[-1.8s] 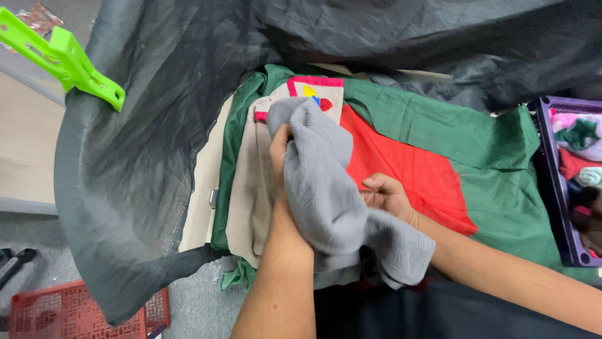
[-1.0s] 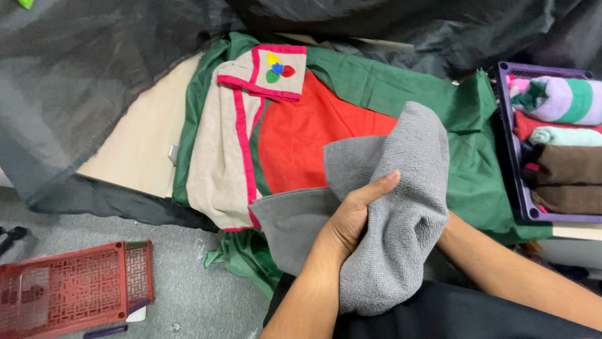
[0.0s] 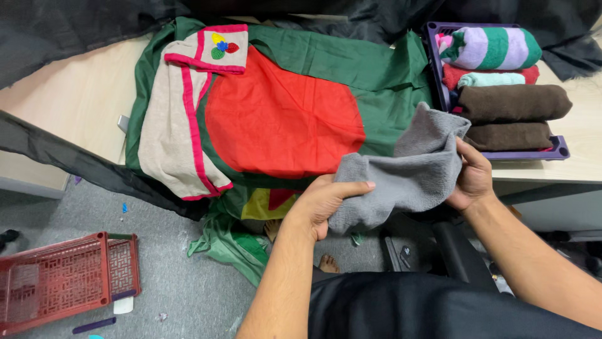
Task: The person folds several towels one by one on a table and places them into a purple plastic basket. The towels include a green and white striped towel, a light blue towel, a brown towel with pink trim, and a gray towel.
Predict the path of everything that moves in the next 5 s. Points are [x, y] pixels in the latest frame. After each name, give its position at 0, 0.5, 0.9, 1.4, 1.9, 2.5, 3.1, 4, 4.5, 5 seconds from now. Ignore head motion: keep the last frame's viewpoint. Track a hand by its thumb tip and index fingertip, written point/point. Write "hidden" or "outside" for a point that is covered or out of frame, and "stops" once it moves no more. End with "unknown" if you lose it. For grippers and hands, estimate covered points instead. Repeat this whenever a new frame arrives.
gray towel: [404, 179] [375, 179] [388, 185] [385, 187] [379, 196] [311, 181] [333, 172] [345, 105] [322, 98] [322, 131]
left hand: [370, 185]/[374, 179] [323, 151]/[315, 145] [342, 143]/[332, 159] [412, 189]/[393, 185] [381, 166]/[378, 153] [222, 117]/[200, 113] [184, 148]/[170, 151] [131, 16]/[117, 35] [222, 24]/[215, 33] [244, 83]/[243, 88]
right hand: [457, 137]/[433, 131] [452, 153]/[437, 143] [451, 152]/[454, 153] [401, 195]/[393, 188] [380, 201]/[374, 189] [416, 181]/[410, 176] [464, 122]/[455, 120] [538, 35]/[534, 45] [458, 56]/[456, 61] [415, 94]/[418, 96]

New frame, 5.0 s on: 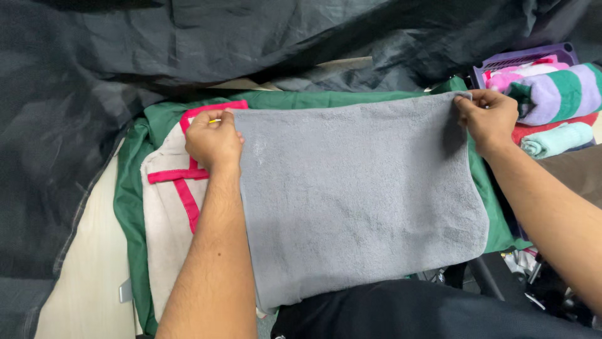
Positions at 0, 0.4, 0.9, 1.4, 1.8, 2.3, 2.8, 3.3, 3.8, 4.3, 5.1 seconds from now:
gray towel: [357, 200] [362, 188] [362, 188] [362, 188] [362, 188] [356, 180] [347, 181] [351, 183] [354, 192] [356, 188] [369, 175]
left hand: [229, 114]/[229, 121] [299, 164]/[298, 155] [316, 195]/[310, 181] [321, 261]/[309, 252] [324, 276]/[313, 268] [272, 266]/[249, 266] [270, 261]/[263, 271] [278, 266]/[272, 272] [286, 269]/[275, 257] [333, 271]/[325, 237] [362, 288]/[352, 281]
right hand: [459, 99]/[461, 99] [417, 143]/[419, 135] [423, 184]/[421, 173] [441, 216]/[438, 207] [445, 231]/[439, 219] [400, 242]/[395, 231] [345, 250]/[341, 239] [339, 256]/[336, 242] [341, 256]/[339, 239] [325, 232]/[322, 239] [363, 234]/[362, 234]

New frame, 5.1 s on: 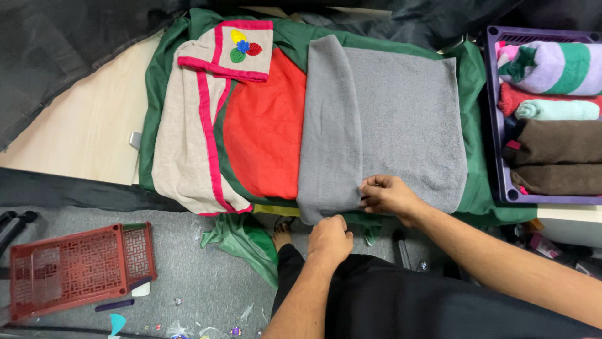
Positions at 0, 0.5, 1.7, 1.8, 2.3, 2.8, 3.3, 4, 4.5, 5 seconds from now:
gray towel: [378, 130] [379, 128] [373, 136] [380, 138] [380, 138] [380, 138] [383, 133] [381, 137] [392, 138] [394, 142]
left hand: [350, 235]/[342, 228] [349, 186]/[344, 181] [322, 166]/[332, 140] [323, 168]/[332, 141] [334, 172]/[333, 144] [342, 202]/[338, 182] [315, 211]/[298, 207] [316, 214]/[305, 214] [357, 203]/[352, 194] [410, 217]/[404, 190]
right hand: [362, 186]/[361, 190] [368, 170]/[364, 168] [354, 85]/[362, 75] [359, 89]/[366, 79] [369, 145]/[370, 136] [367, 181]/[368, 174] [361, 215]/[367, 218] [353, 224]/[356, 225] [440, 204]/[451, 207] [451, 191]/[467, 197]

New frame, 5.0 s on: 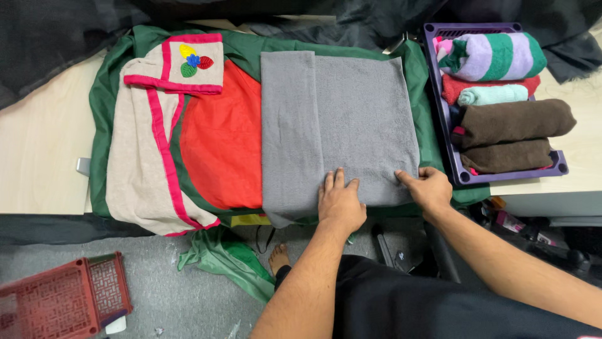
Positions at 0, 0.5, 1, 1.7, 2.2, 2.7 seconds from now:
gray towel: [339, 134] [335, 133] [320, 125] [326, 131] [324, 131] [309, 130]
left hand: [362, 204]/[355, 178] [360, 189]/[358, 177] [326, 152]/[336, 162] [354, 108]/[357, 111] [341, 106]/[345, 85] [325, 126]/[326, 125]
right hand: [399, 175]/[415, 178] [377, 154]/[386, 134] [329, 173]/[327, 159] [340, 209]/[350, 199] [345, 218]/[351, 208] [332, 209]/[334, 202]

